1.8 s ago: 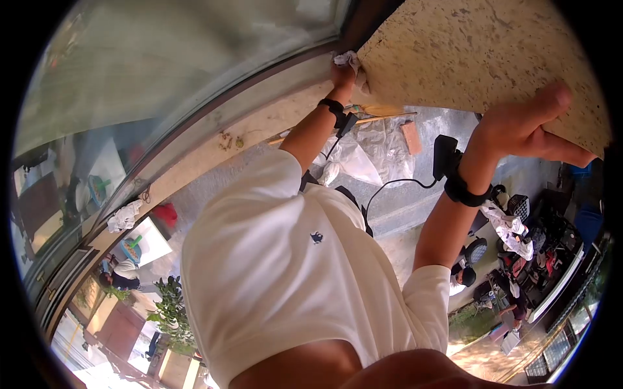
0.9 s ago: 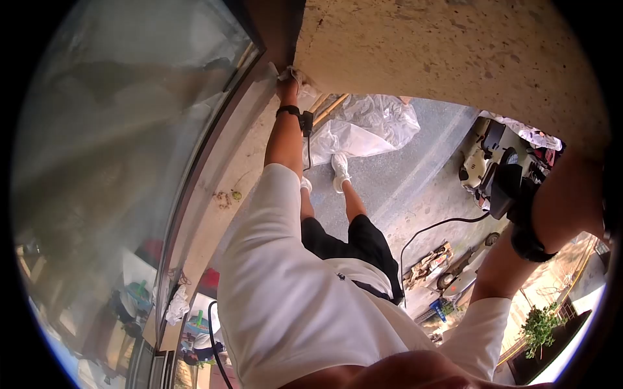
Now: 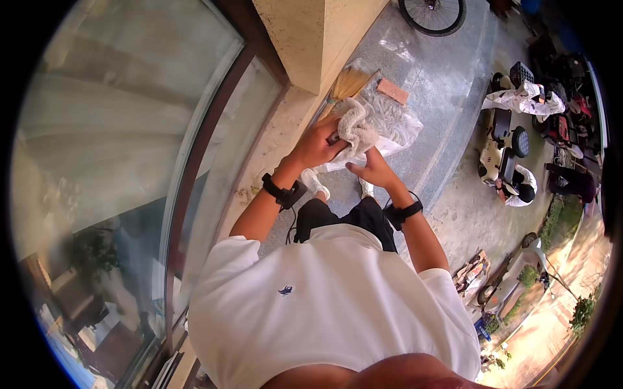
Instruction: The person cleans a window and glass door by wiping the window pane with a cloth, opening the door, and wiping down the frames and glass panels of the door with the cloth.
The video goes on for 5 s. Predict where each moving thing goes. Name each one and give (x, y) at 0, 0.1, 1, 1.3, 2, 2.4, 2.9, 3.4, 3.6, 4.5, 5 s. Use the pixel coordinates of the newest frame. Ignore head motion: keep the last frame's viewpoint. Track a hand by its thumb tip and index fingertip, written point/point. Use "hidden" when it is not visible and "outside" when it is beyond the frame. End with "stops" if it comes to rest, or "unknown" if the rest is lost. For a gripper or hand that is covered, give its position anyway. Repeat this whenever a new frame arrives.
light grey cloth: (354, 126) (370, 170) (503, 162) (516, 126) (531, 66) (516, 25) outside outside outside outside outside
left hand: (347, 141)/(351, 119) (364, 181)/(370, 158) (485, 162)/(480, 145) (497, 114)/(496, 108) (533, 66)/(531, 62) (507, 22)/(501, 11) outside outside outside outside outside
right hand: (350, 162)/(354, 133) (355, 184)/(354, 163) (525, 183)/(529, 166) (531, 141)/(537, 131) (523, 59)/(520, 54) (512, 27)/(507, 17) outside outside outside unknown

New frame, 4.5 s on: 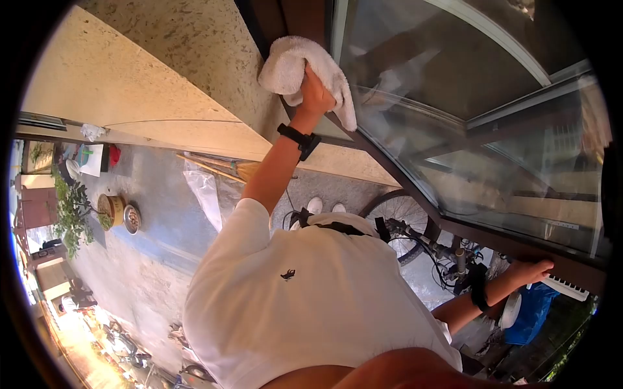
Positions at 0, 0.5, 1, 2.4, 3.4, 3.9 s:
light grey cloth: (297, 70) (312, 91) hidden (366, 155) (419, 211) (420, 297)
brown-framed hinged glass window panel: (467, 122) (463, 125) (466, 180) (458, 191) (438, 205) (462, 197)
left hand: (331, 80)/(304, 60) (330, 99)/(325, 80) (381, 66)/(383, 41) (348, 131)/(349, 128) (415, 192)/(418, 186) (424, 299)/(428, 294)
right hand: (539, 246)/(555, 255) (550, 269)/(557, 243) (550, 264)/(563, 237) (554, 254)/(560, 238) (527, 264)/(534, 256) (408, 295)/(432, 289)

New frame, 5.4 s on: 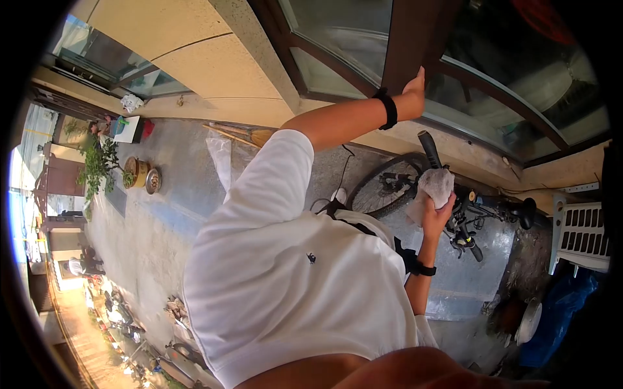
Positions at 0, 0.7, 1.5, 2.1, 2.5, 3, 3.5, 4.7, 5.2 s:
light grey cloth: (434, 189) (449, 48) (367, 92) (377, 135) (420, 108) (335, 41) (372, 67) (270, 164) (360, 148)
brown-framed hinged glass window panel: (355, 39) (368, 19) (332, 48) (294, 67) (275, 57) (259, 58) (271, 65) (211, 90) (264, 133)
left hand: (399, 107)/(411, 93) (404, 105)/(411, 98) (334, 160)/(343, 147) (289, 153)/(253, 117) (305, 103)/(245, 80) (292, 99)/(230, 99) (279, 109)/(220, 118) (183, 134)/(177, 138) (317, 169)/(303, 171)
right hand: (430, 196)/(444, 186) (449, 37)/(443, 29) (348, 107)/(348, 80) (375, 138)/(388, 119) (439, 107)/(431, 93) (319, 18)/outside (374, 68)/(369, 56) (264, 162)/(272, 150) (357, 138)/(353, 127)

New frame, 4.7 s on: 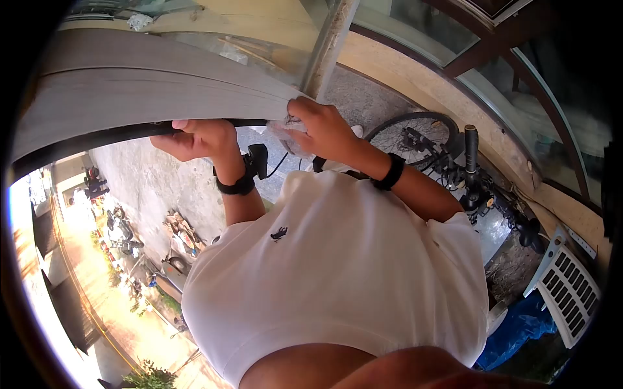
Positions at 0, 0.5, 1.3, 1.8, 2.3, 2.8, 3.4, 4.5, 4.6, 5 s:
light grey cloth: (289, 134) (410, 163) (501, 133) (475, 94) (297, 145) (284, 130) (313, 134) (319, 92) (318, 87) (329, 61)
brown-framed hinged glass window panel: (204, 53) (288, 123) (288, 123) (288, 123) (288, 123) (239, 38) (276, 46) (244, 65) (244, 70) (247, 69)
left hand: (167, 121)/(164, 114) (347, 154)/(329, 155) (439, 159)/(435, 155) (431, 143)/(426, 142) (248, 166)/(245, 161) (203, 132)/(223, 101) (208, 118)/(230, 112) (209, 122)/(222, 100) (207, 128)/(211, 92) (210, 125)/(216, 91)
right hand: (282, 130)/(294, 117) (411, 152)/(411, 137) (541, 123)/(537, 104) (507, 86)/(504, 75) (287, 137)/(294, 123) (272, 128)/(284, 123) (306, 124)/(311, 109) (307, 90)/(314, 79) (307, 85)/(316, 75) (319, 55)/(333, 45)

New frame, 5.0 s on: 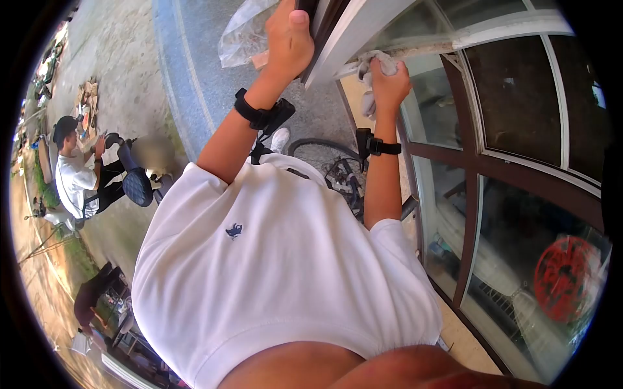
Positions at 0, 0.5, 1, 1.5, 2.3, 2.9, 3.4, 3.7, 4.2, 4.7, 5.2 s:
light grey cloth: (375, 70) (384, 68) (353, 79) (351, 77) (361, 90) (386, 66) (356, 74) (403, 61) (383, 71) (360, 77) (377, 71)
brown-framed hinged glass window panel: (380, 24) (384, 26) (363, 37) (345, 46) (363, 44) (374, 36) (390, 29) (387, 22) stops
left hand: (293, 16)/(310, 1) (290, 13)/(300, 7) (275, 20)/(283, 23) (267, 23)/(277, 16) (281, 14)/(280, 31) (285, 16)/(282, 29) (300, 11)/(310, 12) (296, 16)/(309, 9) (299, 13)/outside (298, 16)/outside (297, 13)/outside
right hand: (375, 61)/(389, 65) (381, 59)/(395, 63) (346, 70)/(361, 70) (345, 74)/(358, 66) (361, 89)/(357, 76) (381, 74)/(384, 59) (355, 74)/(359, 63) (402, 56)/(408, 53) (382, 58)/(386, 59) (360, 69)/(362, 66) (381, 62)/(386, 63)

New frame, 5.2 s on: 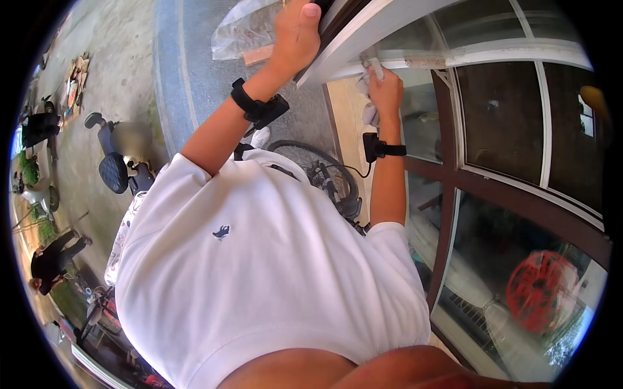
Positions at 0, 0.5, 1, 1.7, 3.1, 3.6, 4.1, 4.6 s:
light grey cloth: (370, 78) (375, 76) (398, 75) (376, 85) (369, 80) (377, 87) (341, 80) (344, 90)
brown-framed hinged glass window panel: (389, 31) (387, 37) (388, 36) (383, 49) (388, 37) (389, 43) (381, 51) (360, 61)
left hand: (309, 7)/outside (309, 4)/outside (312, 8)/(311, 17) (314, 3)/(317, 10) (315, 5)/(312, 15) (313, 4)/(315, 14) (313, 4)/(316, 14) (307, 3)/(303, 17)
right hand: (374, 69)/(380, 71) (373, 70)/(376, 66) (398, 72)/(399, 65) (377, 68)/(379, 66) (372, 68)/(375, 67) (381, 70)/(384, 67) (344, 80)/(350, 70) (344, 75)/(348, 67)

